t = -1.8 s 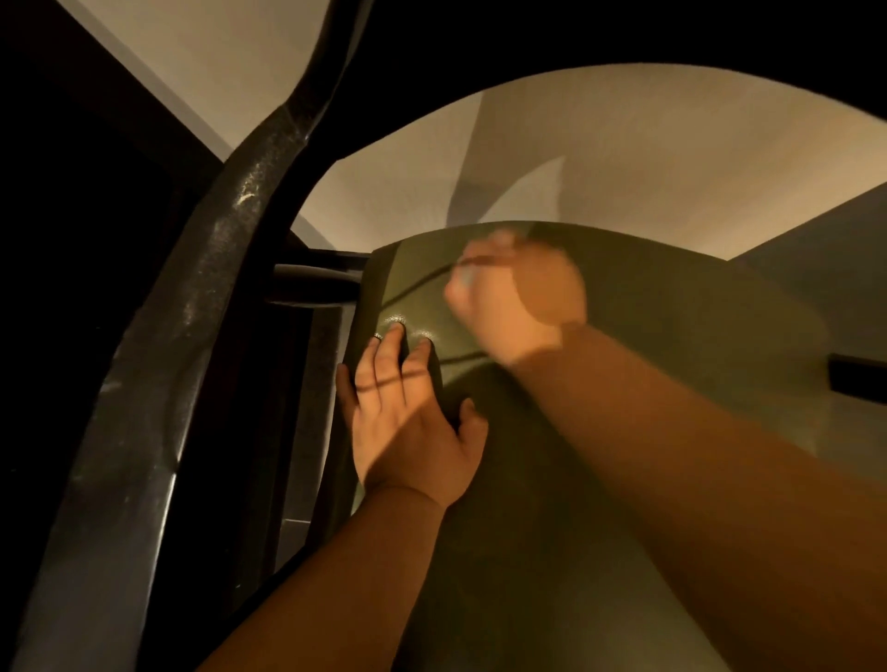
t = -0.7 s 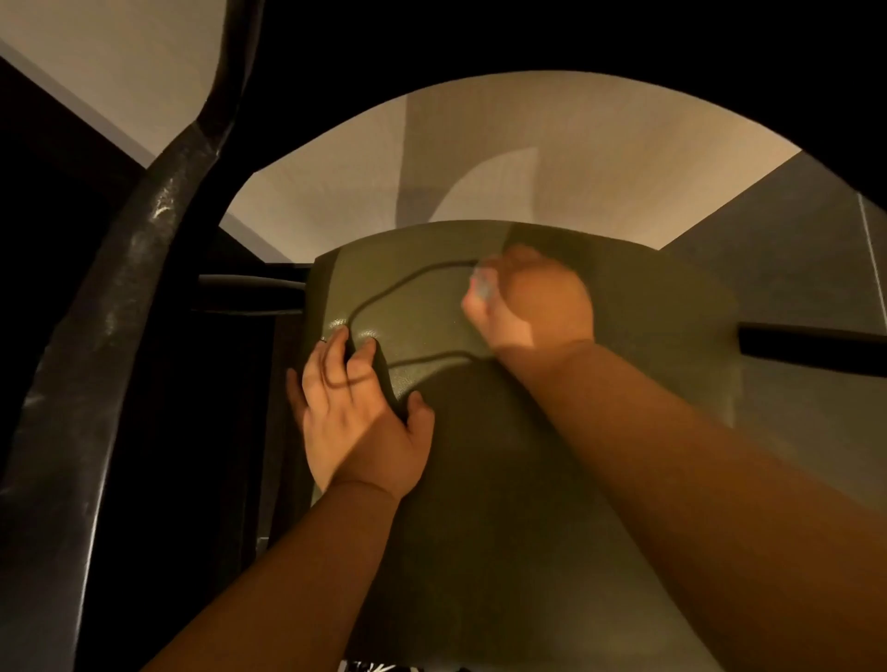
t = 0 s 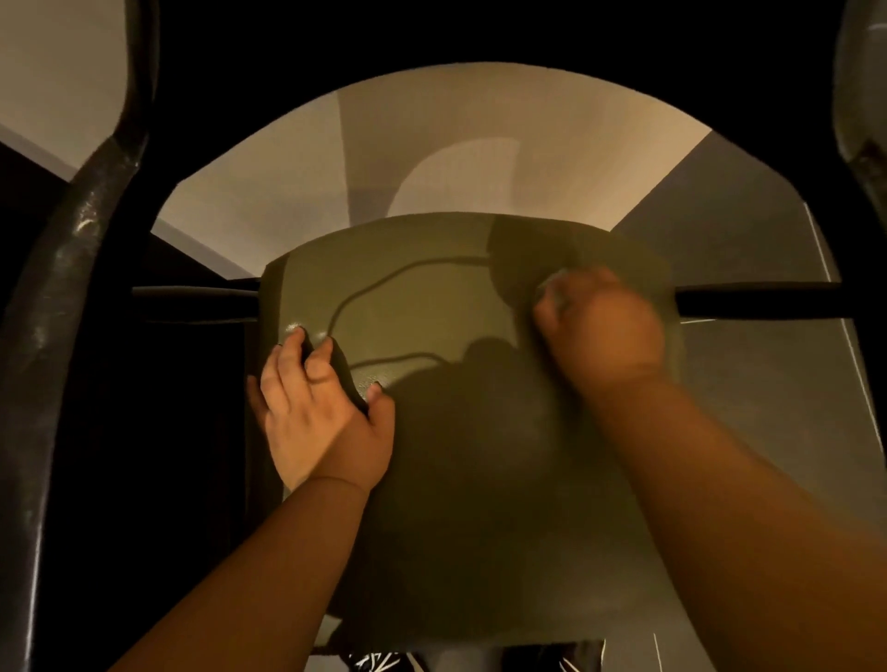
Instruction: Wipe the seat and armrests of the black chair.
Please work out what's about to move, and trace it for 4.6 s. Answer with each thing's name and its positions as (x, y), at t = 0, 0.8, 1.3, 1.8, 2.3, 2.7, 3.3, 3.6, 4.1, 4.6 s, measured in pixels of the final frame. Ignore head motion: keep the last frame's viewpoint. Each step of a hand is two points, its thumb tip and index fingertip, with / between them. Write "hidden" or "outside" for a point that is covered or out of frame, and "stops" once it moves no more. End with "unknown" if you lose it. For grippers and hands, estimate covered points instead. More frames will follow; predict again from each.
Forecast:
gray cleaning cloth: (554, 287) (578, 388) (660, 375) (631, 323) (601, 261) (582, 210) (534, 252) (500, 415) (411, 603) outside
left hand: (367, 387)/(318, 348) (368, 391)/(325, 348) (466, 354)/(457, 297) (462, 355)/(457, 297) (462, 355)/(455, 296) (463, 357)/(460, 293) (460, 366)/(451, 306) (427, 382)/(409, 329) outside/(287, 589) outside
right hand: (550, 288)/(553, 301) (570, 387)/(576, 393) (664, 363)/(652, 389) (632, 309)/(633, 329) (605, 249)/(605, 280) (580, 200)/(584, 230) (530, 246)/(541, 271) (489, 413)/(505, 428) (378, 545)/(380, 581) outside

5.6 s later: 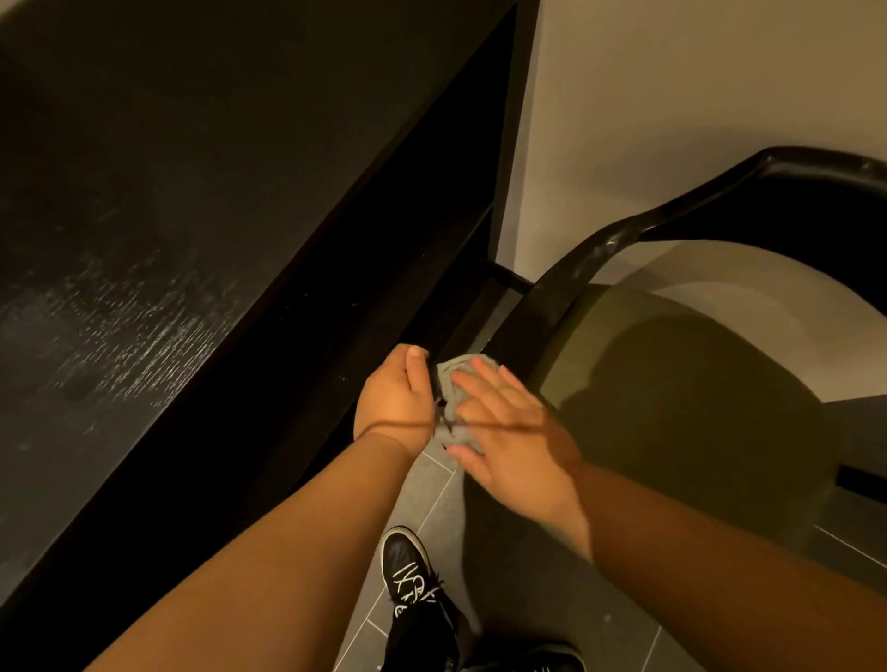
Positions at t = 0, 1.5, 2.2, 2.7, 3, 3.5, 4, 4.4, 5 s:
gray cleaning cloth: (462, 395) (553, 285) (563, 268) (619, 228) (595, 238) (593, 244) (607, 259) (622, 242) (619, 237)
left hand: (412, 347)/(428, 356) (498, 337)/(489, 345) (534, 309)/(510, 296) (549, 293)/(524, 297) (553, 290)/(525, 288) (555, 288)/(526, 296) (551, 291)/(531, 302) (552, 289)/(528, 293) (552, 295)/(525, 294)
right hand: (452, 444)/(458, 411) (547, 310)/(554, 276) (566, 282)/(565, 248) (608, 235)/(620, 206) (592, 252)/(602, 224) (602, 259)/(605, 226) (620, 265)/(617, 251) (621, 219)/(629, 248) (614, 223)/(663, 245)

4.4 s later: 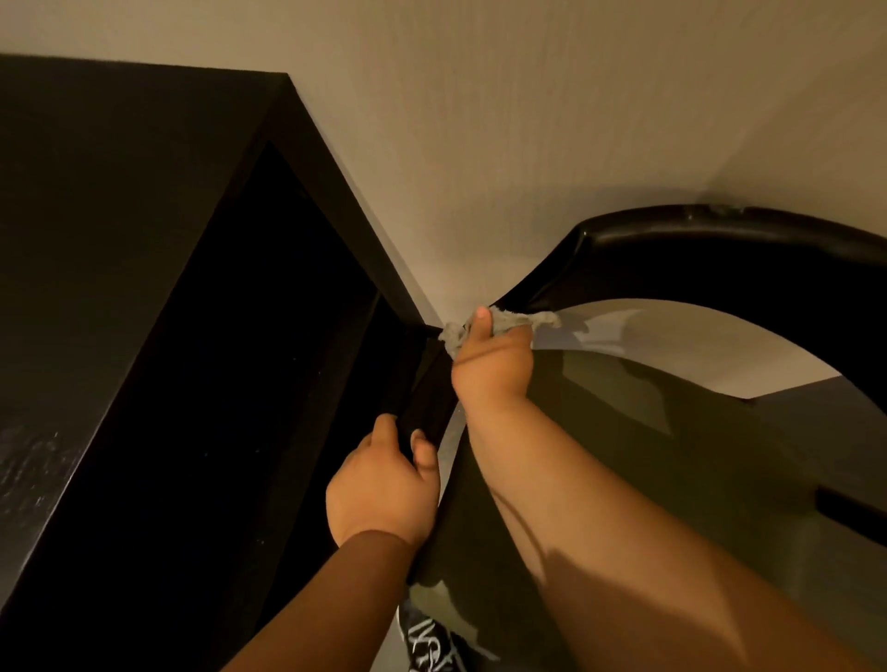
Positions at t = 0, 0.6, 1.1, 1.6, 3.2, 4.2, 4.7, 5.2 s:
gray cleaning cloth: (493, 327) (482, 331) (512, 305) (556, 288) (665, 238) (646, 246) (680, 244) (716, 243)
left hand: (413, 427)/(399, 428) (418, 431)/(399, 424) (419, 436)/(398, 434) (418, 430)/(399, 423) (525, 300)/(502, 317) stops
right hand: (479, 309)/(507, 326) (469, 321)/(533, 324) (469, 297)/(565, 307) (526, 272)/(613, 296) (668, 185)/(646, 235) (645, 200)/(652, 259) unknown

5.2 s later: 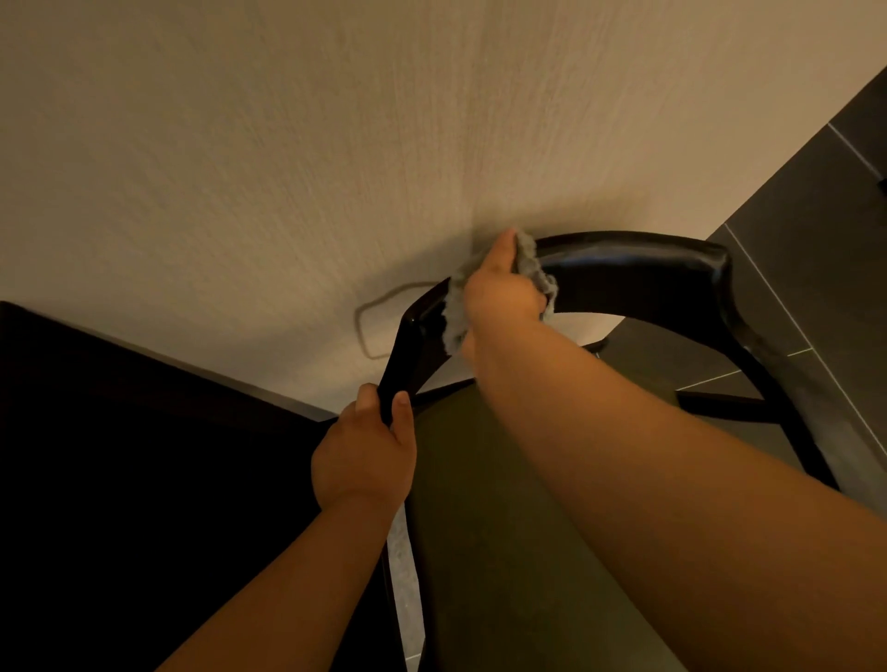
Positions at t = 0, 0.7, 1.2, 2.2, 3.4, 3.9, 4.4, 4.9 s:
gray cleaning cloth: (516, 274) (595, 228) (542, 250) (541, 243) (625, 272) (647, 269) (687, 261) (696, 282)
left hand: (399, 392)/(383, 408) (476, 245)/(465, 291) (477, 244)/(463, 300) (482, 241)/(466, 295) (482, 242)/(462, 298) (495, 241)/(474, 279) (663, 224)/(608, 252) (653, 223)/(594, 256)
right hand: (513, 230)/(501, 282) (522, 254)/(572, 221) (509, 263)/(541, 257) (516, 231)/(541, 241) (652, 223)/(667, 249) (673, 228)/(681, 243) (686, 251)/(698, 253) (670, 288)/(697, 272)

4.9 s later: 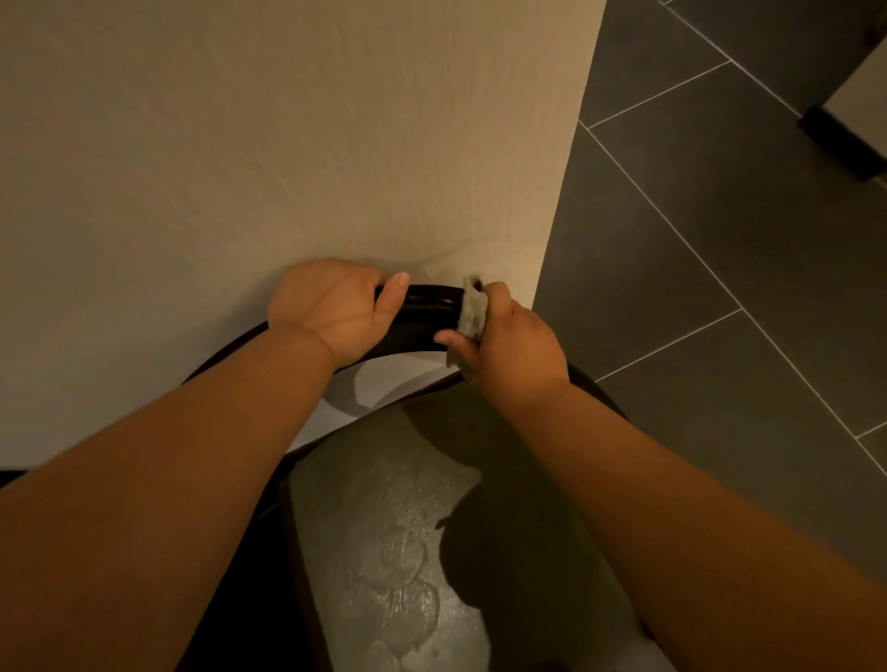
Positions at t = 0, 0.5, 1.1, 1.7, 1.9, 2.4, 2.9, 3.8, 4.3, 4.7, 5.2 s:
gray cleaning cloth: (471, 316) (487, 322) (497, 335) (511, 352) (543, 366) (573, 392) (590, 401) (597, 412) (641, 462) (657, 490) (681, 520)
left hand: (401, 271)/(375, 304) (401, 274)/(370, 308) (395, 268)/(373, 302) (395, 269)/(373, 299) (394, 270)/(374, 302) (503, 266)/(465, 299) (509, 286)/(473, 303) (503, 285)/(469, 301) (498, 289)/(465, 300) (547, 327)/(534, 301) (677, 476)/(638, 465)
right hand: (437, 330)/(479, 302) (450, 341)/(491, 306) (473, 364)/(506, 314) (504, 367)/(543, 359) (538, 381)/(583, 386) (569, 417)/(611, 403) (601, 413)/(616, 423) (613, 432)/(628, 439) (656, 485)/(669, 501) (666, 513)/(680, 519) (686, 541)/(698, 550)

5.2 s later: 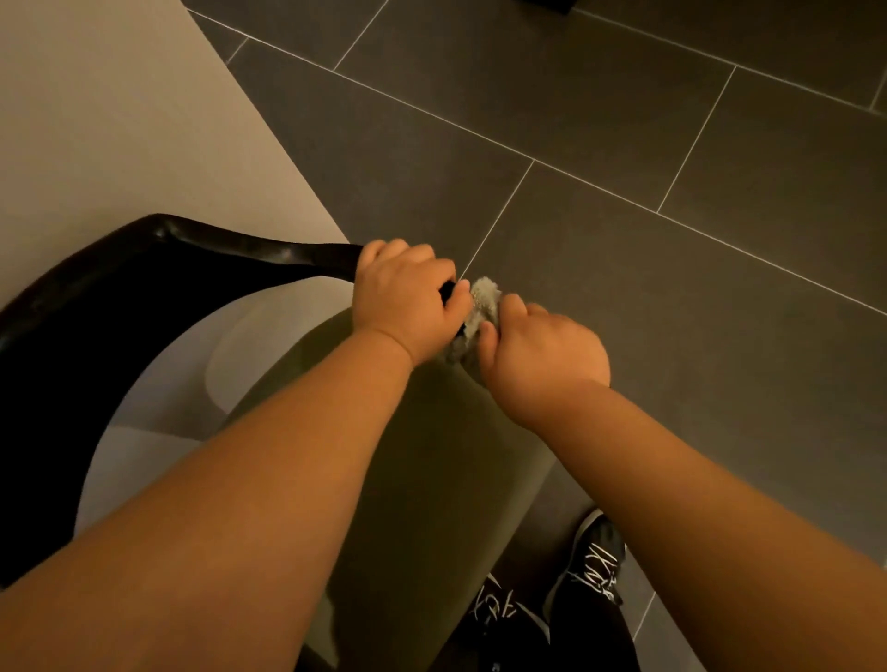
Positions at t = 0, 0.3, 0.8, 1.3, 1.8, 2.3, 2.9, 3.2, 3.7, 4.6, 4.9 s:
gray cleaning cloth: (480, 310) (543, 362) (580, 401) (568, 385) (507, 348) (433, 304) (329, 262) (320, 256) (283, 266) (435, 332) (413, 427)
left hand: (461, 279)/(442, 295) (460, 271)/(439, 292) (451, 270)/(439, 282) (474, 299)/(476, 302) (399, 272)/(401, 242) (190, 198)/(163, 204) (162, 208)/(153, 229) (160, 214)/(157, 238) (163, 213)/(156, 228) (305, 442)/(313, 441) (178, 509)/(210, 486)
right hand: (486, 322)/(508, 326) (557, 371)/(581, 382) (591, 416)/(602, 385) (553, 428)/(601, 365) (494, 375)/(543, 342) (420, 326)/(462, 287) (312, 254)/(352, 249) (317, 246)/(347, 249) (236, 265)/(258, 244) (475, 365)/(466, 339) (400, 385)/(407, 360)

